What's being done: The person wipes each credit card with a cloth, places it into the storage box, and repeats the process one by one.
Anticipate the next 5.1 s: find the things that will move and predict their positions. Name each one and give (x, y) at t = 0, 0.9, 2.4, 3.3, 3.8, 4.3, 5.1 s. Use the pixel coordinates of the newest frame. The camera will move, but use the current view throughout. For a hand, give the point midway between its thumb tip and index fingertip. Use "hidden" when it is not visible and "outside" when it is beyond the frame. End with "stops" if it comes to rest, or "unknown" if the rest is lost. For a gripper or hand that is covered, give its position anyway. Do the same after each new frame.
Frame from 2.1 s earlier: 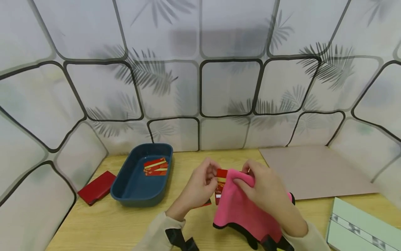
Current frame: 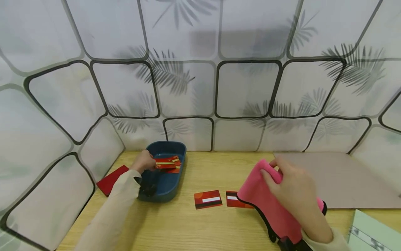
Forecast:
pink cloth with black trim: (268, 202) (266, 205) (256, 212) (255, 215) (249, 217) (244, 225) (240, 218)
red credit card with gold stripe: (207, 199) (207, 199) (211, 195) (210, 189) (220, 197) (231, 187) (234, 181)
left hand: (153, 165) (186, 175) (198, 199) (201, 196) (207, 191) (218, 182) (226, 183)
right hand: (266, 170) (261, 173) (250, 183) (248, 185) (244, 187) (237, 195) (234, 191)

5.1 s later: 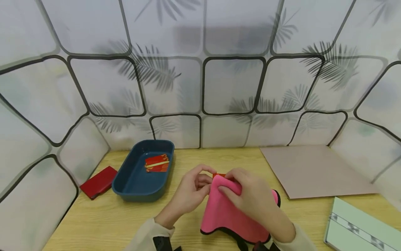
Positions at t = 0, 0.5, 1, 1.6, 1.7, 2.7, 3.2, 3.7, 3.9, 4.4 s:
pink cloth with black trim: (229, 213) (232, 213) (233, 209) (245, 204) (247, 201) (233, 216) (232, 211) (239, 208) (244, 207) (255, 193)
left hand: (215, 179) (217, 182) (216, 179) (209, 174) (207, 172) (217, 183) (214, 181) (211, 178) (210, 177) (202, 169)
right hand: (222, 186) (221, 187) (226, 184) (237, 175) (243, 172) (221, 190) (224, 183) (231, 181) (235, 179) (247, 165)

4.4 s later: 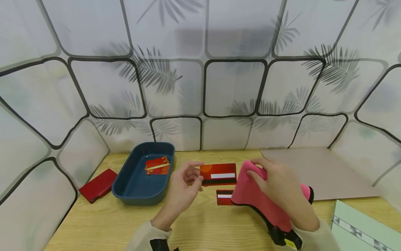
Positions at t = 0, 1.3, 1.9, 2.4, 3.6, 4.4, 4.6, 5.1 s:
pink cloth with black trim: (258, 197) (230, 219) (241, 218) (254, 209) (229, 216) (233, 215) (237, 213) (250, 207)
red credit card with gold stripe: (219, 174) (222, 180) (219, 183) (223, 185) (221, 181) (213, 184) (213, 184) (217, 179)
left hand: (204, 171) (218, 183) (218, 183) (211, 181) (214, 183) (213, 185) (210, 183) (203, 176)
right hand: (249, 168) (223, 188) (239, 190) (253, 175) (221, 192) (226, 187) (230, 185) (245, 178)

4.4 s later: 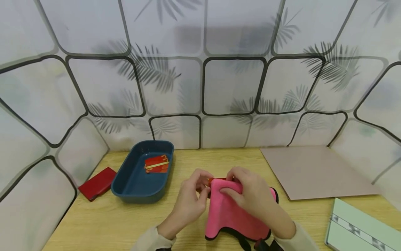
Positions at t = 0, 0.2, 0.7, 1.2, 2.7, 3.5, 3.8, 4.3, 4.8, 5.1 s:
pink cloth with black trim: (232, 213) (236, 211) (248, 206) (258, 202) (252, 213) (231, 226) (230, 218) stops
red credit card with gold stripe: (211, 182) (212, 183) (215, 178) (211, 167) (217, 182) (225, 184) (227, 182) hidden hidden hidden
left hand: (211, 183) (209, 181) (202, 175) (199, 168) (204, 177) (214, 180) (220, 185) (218, 185) (216, 188) (215, 187)
right hand: (224, 186) (229, 184) (244, 177) (255, 173) (244, 187) (223, 204) (223, 191) stops

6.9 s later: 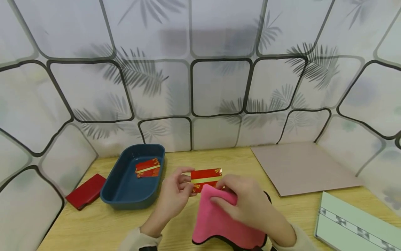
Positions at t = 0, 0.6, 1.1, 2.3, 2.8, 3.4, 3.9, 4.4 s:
pink cloth with black trim: (222, 222) (222, 219) (225, 217) (251, 195) (241, 214) (221, 213) (220, 215) (226, 215)
red credit card with gold stripe: (206, 178) (208, 182) (208, 180) (204, 180) (201, 175) (207, 179) (203, 181) (202, 188)
left hand: (195, 177) (206, 186) (206, 185) (191, 176) (188, 172) (201, 180) stops
right hand: (213, 197) (212, 191) (215, 188) (241, 169) (231, 185) (213, 191) (212, 188) (218, 186)

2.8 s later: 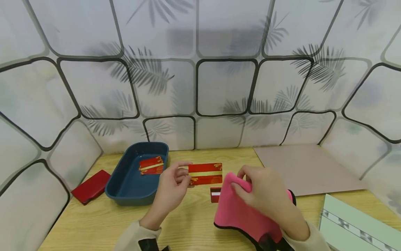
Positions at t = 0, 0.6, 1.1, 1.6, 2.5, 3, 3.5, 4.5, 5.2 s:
pink cloth with black trim: (244, 213) (225, 211) (223, 214) (229, 213) (248, 199) (251, 198) (245, 202) (245, 206) (251, 205)
red credit card with gold stripe: (206, 174) (211, 178) (207, 180) (206, 186) (208, 177) (165, 160) (148, 165) (154, 164) (154, 164)
left hand: (192, 171) (205, 179) (209, 182) (206, 182) (194, 172) (150, 155) (138, 160) (159, 165) (198, 181)
right hand: (235, 184) (216, 190) (216, 186) (222, 185) (241, 172) (243, 170) (237, 175) (238, 179) (244, 177)

